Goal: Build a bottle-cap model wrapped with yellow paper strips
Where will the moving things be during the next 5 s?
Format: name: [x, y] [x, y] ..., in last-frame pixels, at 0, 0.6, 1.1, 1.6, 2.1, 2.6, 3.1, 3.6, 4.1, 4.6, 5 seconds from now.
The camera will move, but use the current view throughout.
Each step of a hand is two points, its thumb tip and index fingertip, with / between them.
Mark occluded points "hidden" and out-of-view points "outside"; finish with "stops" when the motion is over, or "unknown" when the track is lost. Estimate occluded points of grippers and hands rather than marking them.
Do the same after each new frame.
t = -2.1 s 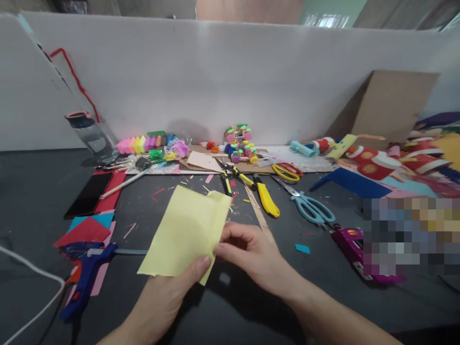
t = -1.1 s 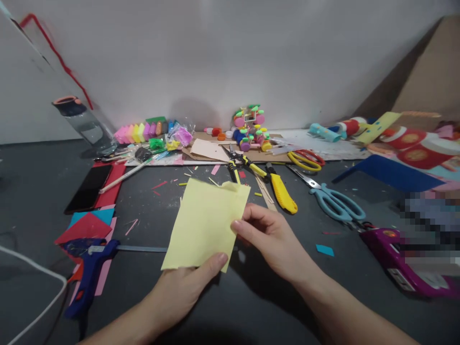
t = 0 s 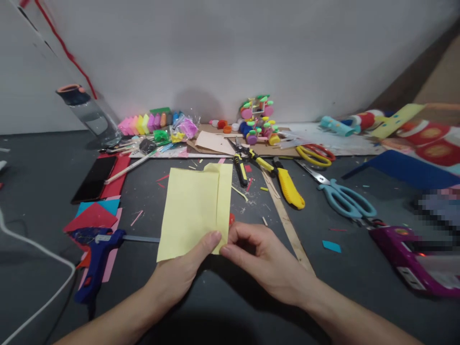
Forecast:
yellow paper sheet: [194, 211] [168, 204] [144, 191] [141, 190] [140, 190] [143, 193] [145, 196] [146, 195] [144, 195] [145, 195] [146, 198]
yellow utility knife: [289, 186] [283, 178] [234, 238] [221, 247] [227, 241] [229, 236] [229, 236] [238, 230] [229, 246] [234, 238] [233, 238]
left hand: [220, 228]/[214, 230] [200, 216]/[188, 195] [162, 191]/[167, 184] [155, 189]/[164, 182] [165, 194]/[159, 183] unknown
right hand: [219, 243]/[232, 258] [277, 182]/[284, 180] [240, 254]/[230, 229] [226, 258]/[213, 236] [230, 251]/[220, 227] [232, 249]/[224, 223] [236, 248]/[227, 226] [243, 240]/[237, 221] [238, 254]/[226, 236] [244, 248]/[232, 228] [241, 247]/[229, 226]

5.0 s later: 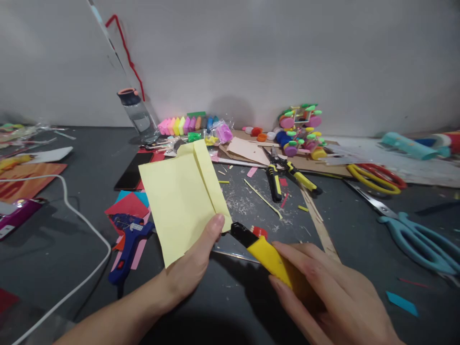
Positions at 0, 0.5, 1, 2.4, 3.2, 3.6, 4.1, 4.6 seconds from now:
yellow paper sheet: [184, 199] [184, 201] [229, 225] outside [256, 344] stops
yellow utility knife: [274, 263] [273, 262] hidden outside outside outside outside outside
left hand: [225, 213]/[225, 225] [217, 209]/[221, 217] [256, 253]/[238, 293] outside/[273, 333] outside/[277, 340] outside/[277, 338] outside/[277, 339] outside/[278, 339]

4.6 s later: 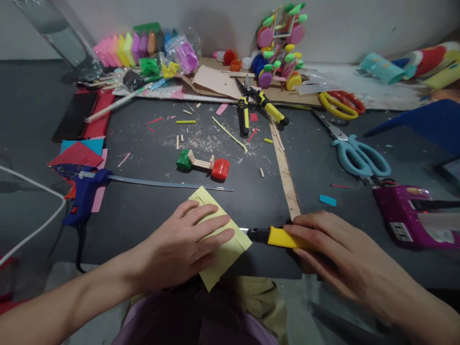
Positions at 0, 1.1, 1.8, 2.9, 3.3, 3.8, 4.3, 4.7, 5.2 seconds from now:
yellow paper sheet: [217, 241] [218, 239] [217, 240] [216, 240] [216, 240] [215, 240] [216, 240] [216, 241] [208, 233]
yellow utility knife: [284, 239] [277, 233] [274, 229] [268, 221] [264, 216] [260, 214] [259, 209] [294, 196] [306, 192]
left hand: [214, 250]/[233, 235] [212, 253]/[229, 235] [214, 254]/[230, 235] [216, 256]/[232, 235] [215, 253]/[230, 234] [214, 252]/[231, 234] [214, 254]/[231, 234] [207, 243]/[217, 218] [202, 229]/[219, 215]
right hand: [297, 247]/[282, 233] [289, 239]/[276, 227] [286, 237]/[276, 223] [274, 228]/[265, 215] [271, 223]/[262, 211] [267, 220]/[258, 209] [265, 215]/[257, 203] [299, 203]/[293, 190] [243, 256]/[235, 237]

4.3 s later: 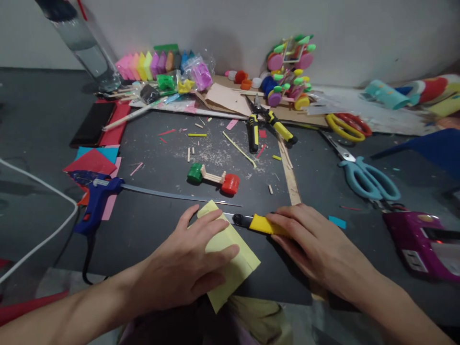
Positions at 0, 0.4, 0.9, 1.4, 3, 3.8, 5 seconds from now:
yellow paper sheet: [224, 258] [224, 259] [217, 250] [215, 253] hidden [208, 246] [209, 246]
yellow utility knife: [267, 226] [302, 216] [315, 213] stops
narrow yellow paper strip: hidden hidden hidden [236, 238] [234, 210] [232, 203] [231, 207]
left hand: [222, 272]/[240, 253] [215, 261]/[226, 234] [210, 246]/[228, 232] [211, 249]/[224, 252] unknown
right hand: [275, 235]/[266, 222] [309, 225]/[303, 211] [252, 278]/[244, 257] [259, 270]/[248, 275] [231, 215]/[235, 228] [229, 207]/[233, 219] [233, 215]/[237, 224]

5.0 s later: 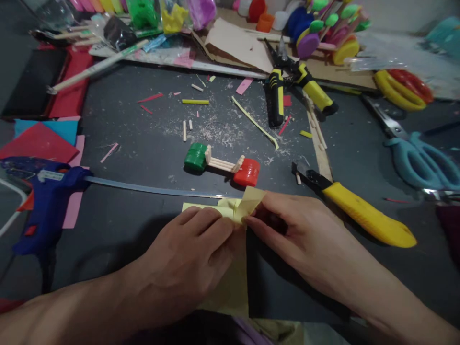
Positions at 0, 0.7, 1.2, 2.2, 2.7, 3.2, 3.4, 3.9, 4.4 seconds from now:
yellow paper sheet: [219, 263] [220, 263] [219, 262] [213, 262] [228, 251] [224, 262] [220, 259] [215, 262] [211, 267]
yellow utility knife: [358, 208] [358, 208] [358, 208] [358, 208] [348, 205] [343, 261] [337, 262] [327, 257] [326, 268]
narrow yellow paper strip: [247, 204] [250, 202] [246, 198] [241, 219] [244, 195] [249, 208] [245, 209] [240, 211] [239, 210]
left hand: [233, 249]/[238, 235] [232, 250]/[238, 239] [234, 256]/[245, 232] [256, 242]/[253, 230] [255, 224]/[259, 213] [259, 229]/[259, 224] [254, 229]/[254, 226] [248, 228]/[250, 231] [247, 223]/[248, 229]
right hand: [249, 216]/[256, 228] [247, 212]/[256, 224] [247, 211]/[259, 224] [269, 246]/[268, 247] [363, 220]/[352, 213] [375, 284]/[333, 286] [366, 283]/[327, 288] [362, 282]/[323, 286] [344, 289]/[320, 298]

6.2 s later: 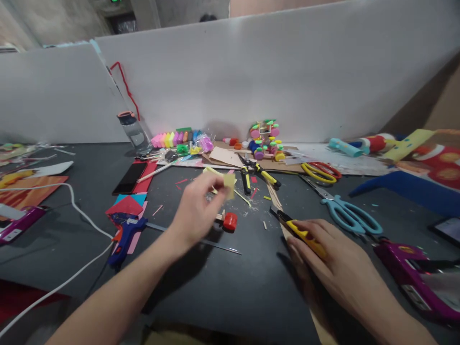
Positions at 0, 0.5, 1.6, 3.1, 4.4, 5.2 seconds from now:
narrow yellow paper strip: [229, 182] [218, 296] [222, 286] [221, 285] [218, 283] [213, 283]
right hand: [289, 240]/[289, 231] [241, 289]/[225, 279] [236, 294]/[232, 298] [231, 283]/[233, 300] [231, 276]/[234, 298] [232, 276]/[236, 301]

